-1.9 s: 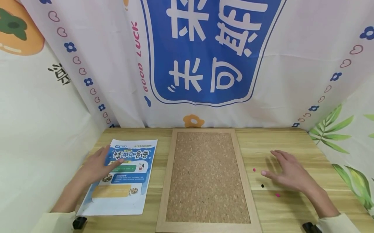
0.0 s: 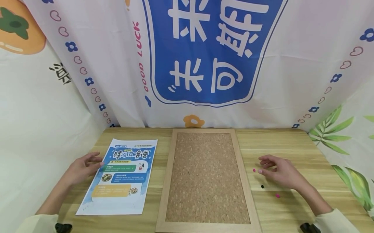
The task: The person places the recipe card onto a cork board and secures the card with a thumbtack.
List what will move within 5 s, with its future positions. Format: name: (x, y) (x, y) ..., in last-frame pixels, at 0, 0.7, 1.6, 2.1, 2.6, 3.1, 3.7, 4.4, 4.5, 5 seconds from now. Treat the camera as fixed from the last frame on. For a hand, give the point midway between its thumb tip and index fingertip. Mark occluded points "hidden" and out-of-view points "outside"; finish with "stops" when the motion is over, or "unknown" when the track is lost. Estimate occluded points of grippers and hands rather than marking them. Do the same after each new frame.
printed recipe card: (121, 174) (121, 175) (124, 177) (125, 178) (126, 176) (124, 172) (118, 165) (116, 159) (117, 159) (132, 157)
left hand: (97, 157) (97, 162) (100, 164) (101, 166) (101, 164) (98, 158) (92, 153) (86, 147) (86, 147) (102, 145)
right hand: (252, 165) (248, 168) (247, 171) (247, 170) stops

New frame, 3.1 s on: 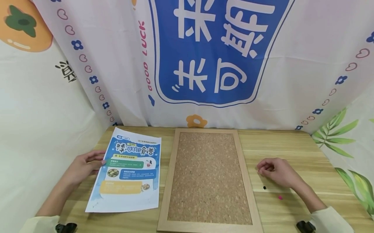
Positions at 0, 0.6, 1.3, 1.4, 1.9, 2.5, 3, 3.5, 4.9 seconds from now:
printed recipe card: (127, 170) (122, 163) (120, 157) (121, 156) (135, 156) (150, 158) (161, 157) (169, 157) (196, 170)
left hand: (102, 156) (95, 150) (90, 145) (90, 144) (106, 143) (123, 144) (133, 143) (140, 143) (169, 154)

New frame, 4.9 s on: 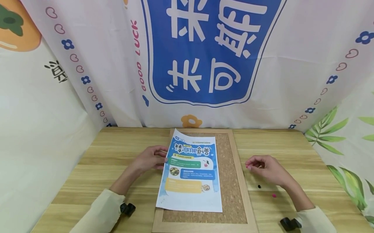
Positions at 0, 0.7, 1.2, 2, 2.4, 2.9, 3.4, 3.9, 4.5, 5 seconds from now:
printed recipe card: (192, 170) (199, 171) (202, 171) stops
pink thumbtack: (249, 168) (243, 165) (237, 164) (232, 162) (231, 162) (231, 162) (223, 156) (218, 153) (209, 147) (204, 143)
left hand: (164, 154) (171, 155) (173, 156) stops
right hand: (242, 166) (236, 165) (229, 163) (225, 161) (225, 161) (224, 161) (216, 155) (211, 152) (203, 146) (197, 141)

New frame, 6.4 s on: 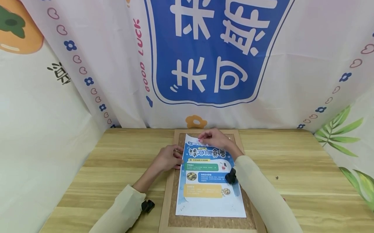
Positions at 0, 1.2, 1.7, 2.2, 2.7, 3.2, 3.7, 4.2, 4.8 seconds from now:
pink thumbtack: (201, 140) (195, 140) stops
right hand: (194, 139) (188, 140) stops

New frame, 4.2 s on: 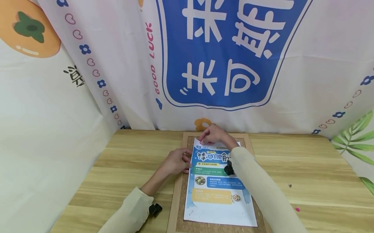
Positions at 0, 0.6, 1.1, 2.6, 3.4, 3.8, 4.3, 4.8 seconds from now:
right hand: (195, 141) (195, 141) (195, 141) (195, 140) (213, 145) (224, 151) (237, 155) (256, 161)

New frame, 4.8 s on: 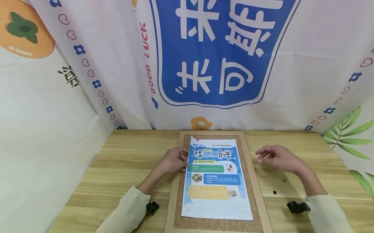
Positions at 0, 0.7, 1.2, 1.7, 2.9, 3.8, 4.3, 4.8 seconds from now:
purple thumbtack: (284, 181) (284, 181) (284, 181) (284, 181) (282, 180) (272, 172) (268, 168) (265, 164)
right hand: (251, 158) (270, 170) (275, 174) (278, 179) (273, 179) (265, 171) (260, 167) (257, 163)

